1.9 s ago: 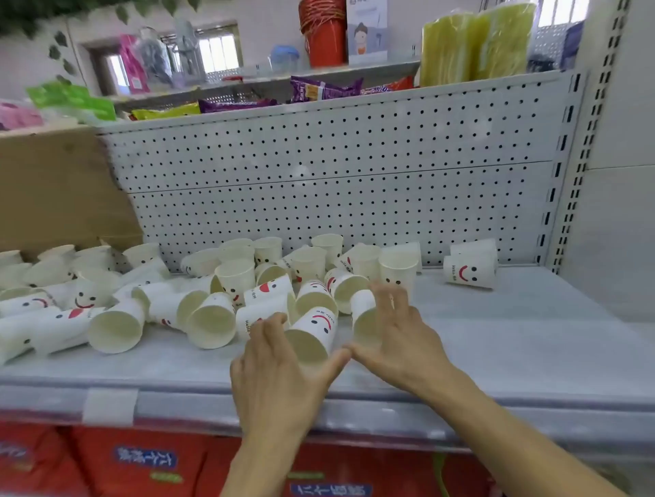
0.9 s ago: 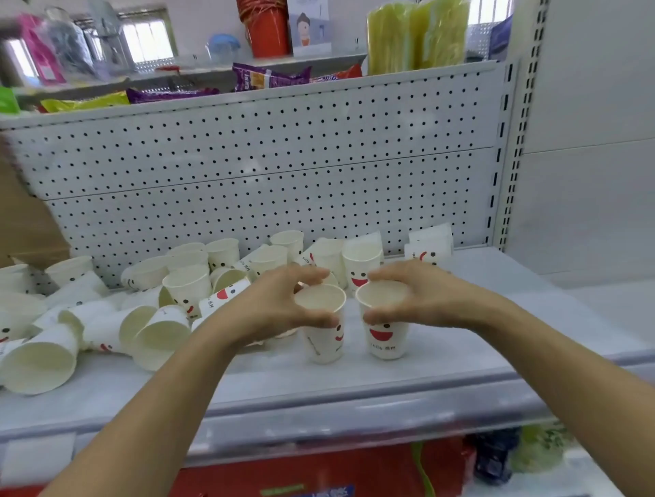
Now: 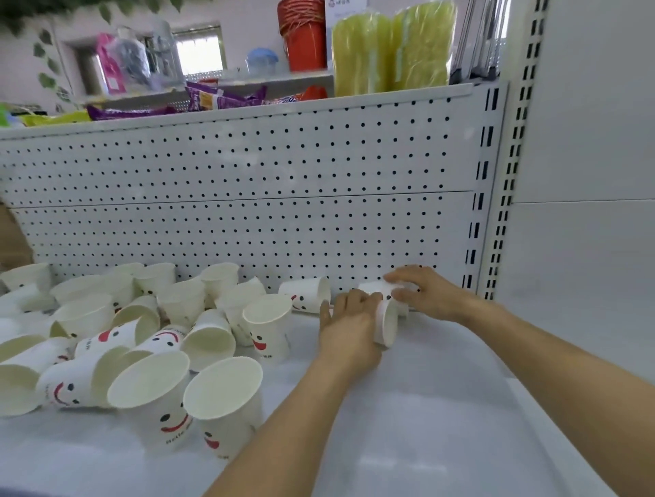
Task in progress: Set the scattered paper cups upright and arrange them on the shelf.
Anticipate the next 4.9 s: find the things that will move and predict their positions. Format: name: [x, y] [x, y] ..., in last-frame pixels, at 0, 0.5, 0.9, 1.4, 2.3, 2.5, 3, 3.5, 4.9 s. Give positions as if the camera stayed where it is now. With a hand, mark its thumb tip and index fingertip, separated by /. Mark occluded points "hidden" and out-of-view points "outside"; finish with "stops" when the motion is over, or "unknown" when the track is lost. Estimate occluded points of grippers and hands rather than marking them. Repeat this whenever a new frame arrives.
white smiley paper cup: [381, 320] [380, 327] [383, 377] [379, 371] stops
white smiley paper cup: [387, 293] [408, 295] [470, 355] [452, 367] stops
white smiley paper cup: [305, 294] [305, 294] [305, 294] [305, 294] [296, 292] [308, 293] [368, 310] stops
white smiley paper cup: [242, 307] [242, 307] [242, 307] [242, 307] [243, 309] [253, 318] [284, 312] [276, 309] [276, 309]
white smiley paper cup: [209, 340] [209, 340] [209, 340] [209, 340] [209, 340] [209, 340] [209, 340] [208, 343] [207, 323]
left hand: [376, 345]/[375, 291] [403, 352]/[367, 305] [411, 375]/[360, 328] [437, 406]/[373, 308] [236, 319]/[264, 269] [243, 321]/[274, 277] [279, 316]/[303, 280] [199, 329]/[208, 316] [135, 436]/[161, 328]
right hand: [393, 291]/[384, 278] [412, 311]/[421, 279] [460, 344]/[450, 287] [450, 363]/[452, 294] [309, 319]/[305, 289] [312, 319]/[314, 296] [369, 318]/[355, 285] [271, 257]/[287, 263] [131, 414]/[182, 321]

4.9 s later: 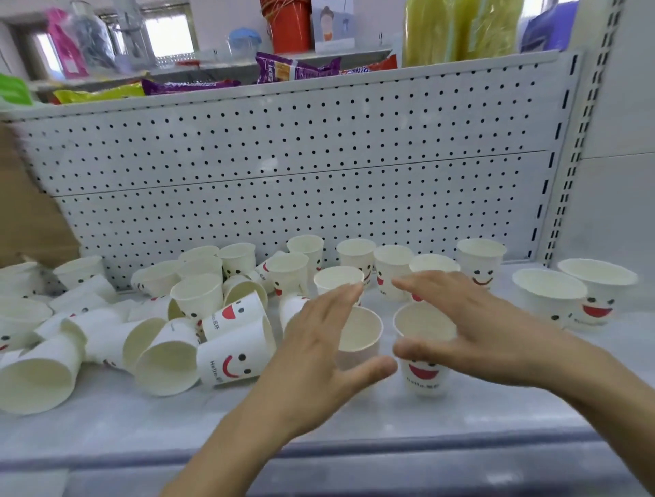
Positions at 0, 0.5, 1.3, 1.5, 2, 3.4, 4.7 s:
white smiley paper cup: [356, 338] [445, 349] [423, 362] stops
white smiley paper cup: [425, 346] [510, 351] [498, 358] [498, 358] [498, 358] [498, 358] hidden
white smiley paper cup: [235, 355] [235, 355] [272, 351] [255, 372] [263, 364] [319, 365] [319, 365]
white smiley paper cup: [295, 310] [295, 310] [286, 313] [283, 315] [332, 311] [358, 327] [358, 327]
white smiley paper cup: [169, 359] [169, 359] [169, 359] [169, 359] [169, 359] [172, 361] [179, 396]
white smiley paper cup: [233, 316] [233, 316] [233, 316] [233, 316] [233, 316] [233, 316] [247, 360]
left hand: [401, 366]/[374, 276] [477, 363]/[442, 285] [270, 371]/[277, 309] [254, 395]/[260, 334] [280, 406]/[247, 332] [161, 372]/[142, 323] [172, 329]/[178, 337]
right hand: [393, 348]/[380, 271] [474, 346]/[476, 287] [292, 325]/[295, 286] [265, 328]/[292, 300] [308, 333]/[323, 267] [210, 296]/[231, 252] [225, 324]/[249, 324]

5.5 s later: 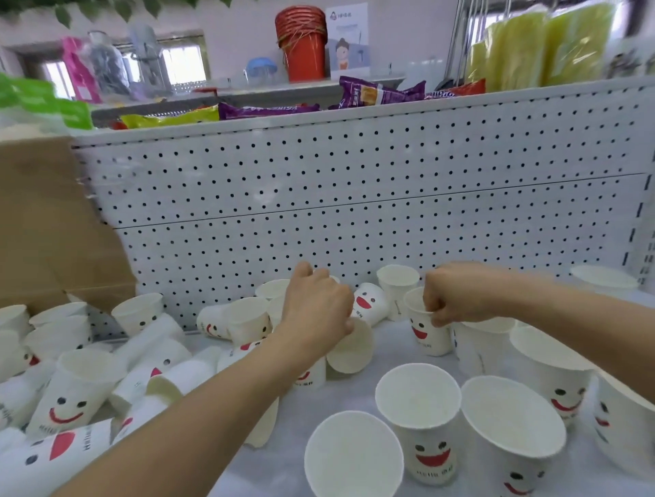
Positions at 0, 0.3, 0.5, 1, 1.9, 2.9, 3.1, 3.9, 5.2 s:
white smiley paper cup: [350, 345] [352, 355] [351, 363] [355, 361] [363, 355] [363, 355] [363, 355] hidden hidden
white smiley paper cup: [368, 303] [368, 303] [368, 303] [363, 306] [370, 305] [349, 313] [349, 313] hidden hidden
white smiley paper cup: hidden hidden hidden hidden hidden [112, 466] [54, 496] outside outside
white smiley paper cup: [231, 414] [231, 414] [231, 414] [231, 414] [231, 414] [219, 423] [204, 437] [235, 496] [241, 475]
left hand: [350, 307]/[340, 308] [358, 306]/[357, 308] [356, 313]/[359, 315] [356, 311]/[359, 311] [297, 286]/[301, 274] outside/[113, 422] outside/[29, 446] outside/[146, 381] [173, 400]/[201, 353]
right hand: [431, 320]/[456, 310] [376, 284]/[383, 277] [361, 301]/[380, 285] [360, 289]/[381, 292] [367, 297]/[359, 277] [231, 453]/[234, 382] [188, 483]/[225, 400] [175, 470]/[225, 366] [248, 361]/[246, 346]

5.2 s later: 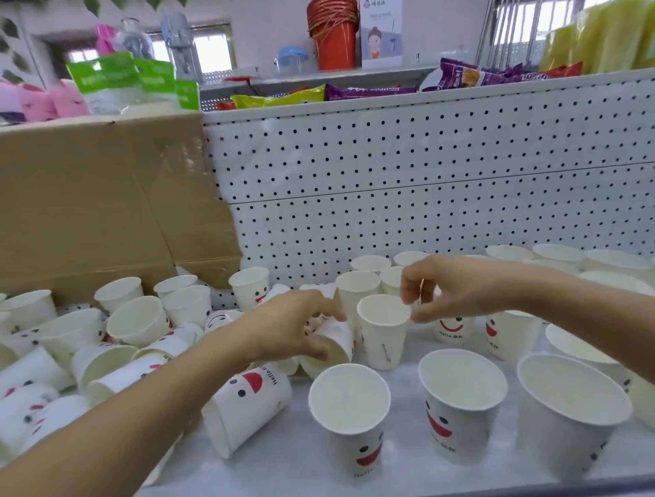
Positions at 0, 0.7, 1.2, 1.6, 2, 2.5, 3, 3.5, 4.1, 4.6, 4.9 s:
white smiley paper cup: [384, 330] [424, 332] [411, 335] [400, 338] stops
white smiley paper cup: [327, 346] [364, 336] [356, 337] stops
white smiley paper cup: [248, 408] [248, 408] [248, 408] [232, 416] [240, 393] [269, 419] [275, 422] stops
white smiley paper cup: [138, 452] [138, 452] [138, 452] [144, 446] [162, 437] [166, 436] [157, 430] stops
white smiley paper cup: hidden hidden [272, 302] [272, 302] [272, 302] [272, 302] [272, 302] [274, 305] [267, 299] [259, 298] [259, 298]
white smiley paper cup: hidden hidden hidden hidden hidden hidden [302, 299] [311, 296] [303, 274] [301, 282] [301, 282]
white smiley paper cup: hidden hidden hidden [207, 342] [207, 342] [207, 342] [207, 342] [207, 342] [207, 342] [207, 342] [246, 341]
left hand: [338, 353]/[351, 313] [358, 315]/[356, 322] [172, 394]/[181, 345] [170, 472]/[164, 385] [142, 417]/[175, 383] [173, 376]/[212, 374] [257, 276]/[268, 264] [278, 293]/[287, 293] [258, 293]/[261, 296] [236, 297]/[239, 291] [249, 339]/[253, 314]
right hand: [411, 317]/[408, 304] [448, 334]/[439, 332] [281, 400]/[250, 361] [220, 442]/[188, 374] [199, 451]/[208, 360] [213, 467]/[241, 373] [301, 274]/[305, 268] [332, 322]/[330, 297] [312, 290]/[308, 254] [297, 275]/[300, 251] [287, 319]/[317, 312]

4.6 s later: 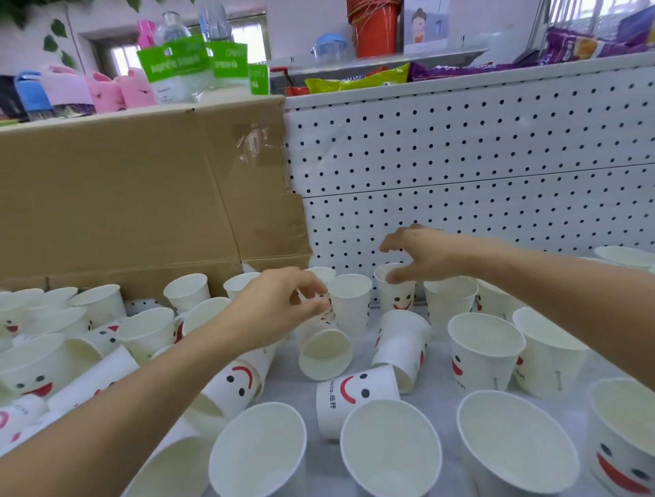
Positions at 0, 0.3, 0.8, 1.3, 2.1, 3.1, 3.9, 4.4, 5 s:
white smiley paper cup: [323, 348] [337, 349] [325, 338] [317, 349] stops
white smiley paper cup: [400, 348] [399, 351] [398, 339] [408, 360] hidden hidden hidden hidden hidden
white smiley paper cup: [356, 400] [356, 400] [356, 400] [356, 400] [310, 414] [347, 464] stops
white smiley paper cup: [235, 384] [235, 384] [235, 384] [235, 384] [232, 393] [181, 327] outside outside [255, 476]
white smiley paper cup: [154, 479] [154, 479] [154, 479] [154, 479] [154, 479] [154, 479] [218, 446] [171, 420] [167, 493]
left hand: [330, 302]/[329, 294] [341, 348]/[339, 319] [311, 307]/[316, 318] [251, 356]/[272, 336] [212, 381]/[223, 373] [101, 311]/[128, 298] outside/[246, 391] [187, 437]/[168, 365] outside/[158, 401]
right hand: [385, 277]/[382, 250] [382, 327]/[418, 321] [404, 328]/[414, 331] [397, 385]/[354, 369] [329, 396]/[331, 382] [247, 368]/[256, 281] outside/[289, 437] outside/[234, 419] outside/[252, 425]

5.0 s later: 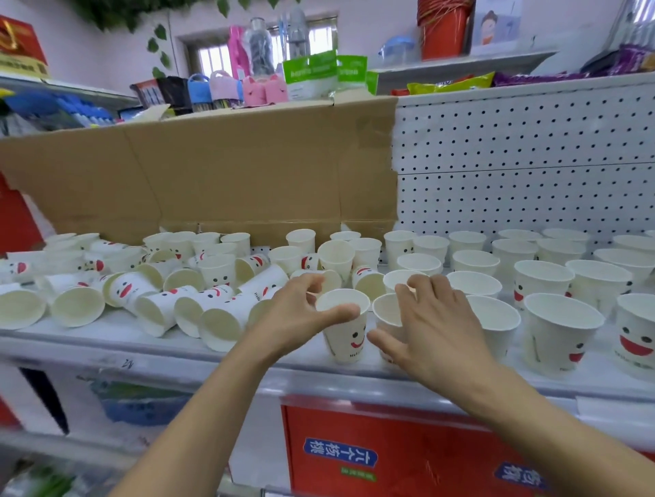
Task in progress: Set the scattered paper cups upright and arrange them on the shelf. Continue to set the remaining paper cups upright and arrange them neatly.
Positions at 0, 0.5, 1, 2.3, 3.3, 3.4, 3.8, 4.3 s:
white smiley paper cup: [392, 323] [405, 328] stops
white smiley paper cup: hidden hidden hidden [315, 264] [301, 262] stops
left hand: [361, 306]/[331, 279] [312, 297]/[326, 264] [327, 307]/[344, 269] [313, 281]/[335, 259] [304, 260]/[313, 238] [303, 258]/[313, 235] [293, 245]/[300, 224] [221, 345]/[217, 299]
right hand: [366, 324]/[393, 292] [362, 278]/[353, 262] [372, 248]/[376, 252] [339, 266]/[339, 270] [334, 253]/[335, 259] [336, 251]/[338, 258] [317, 240]/[321, 236] [239, 327]/[248, 283]

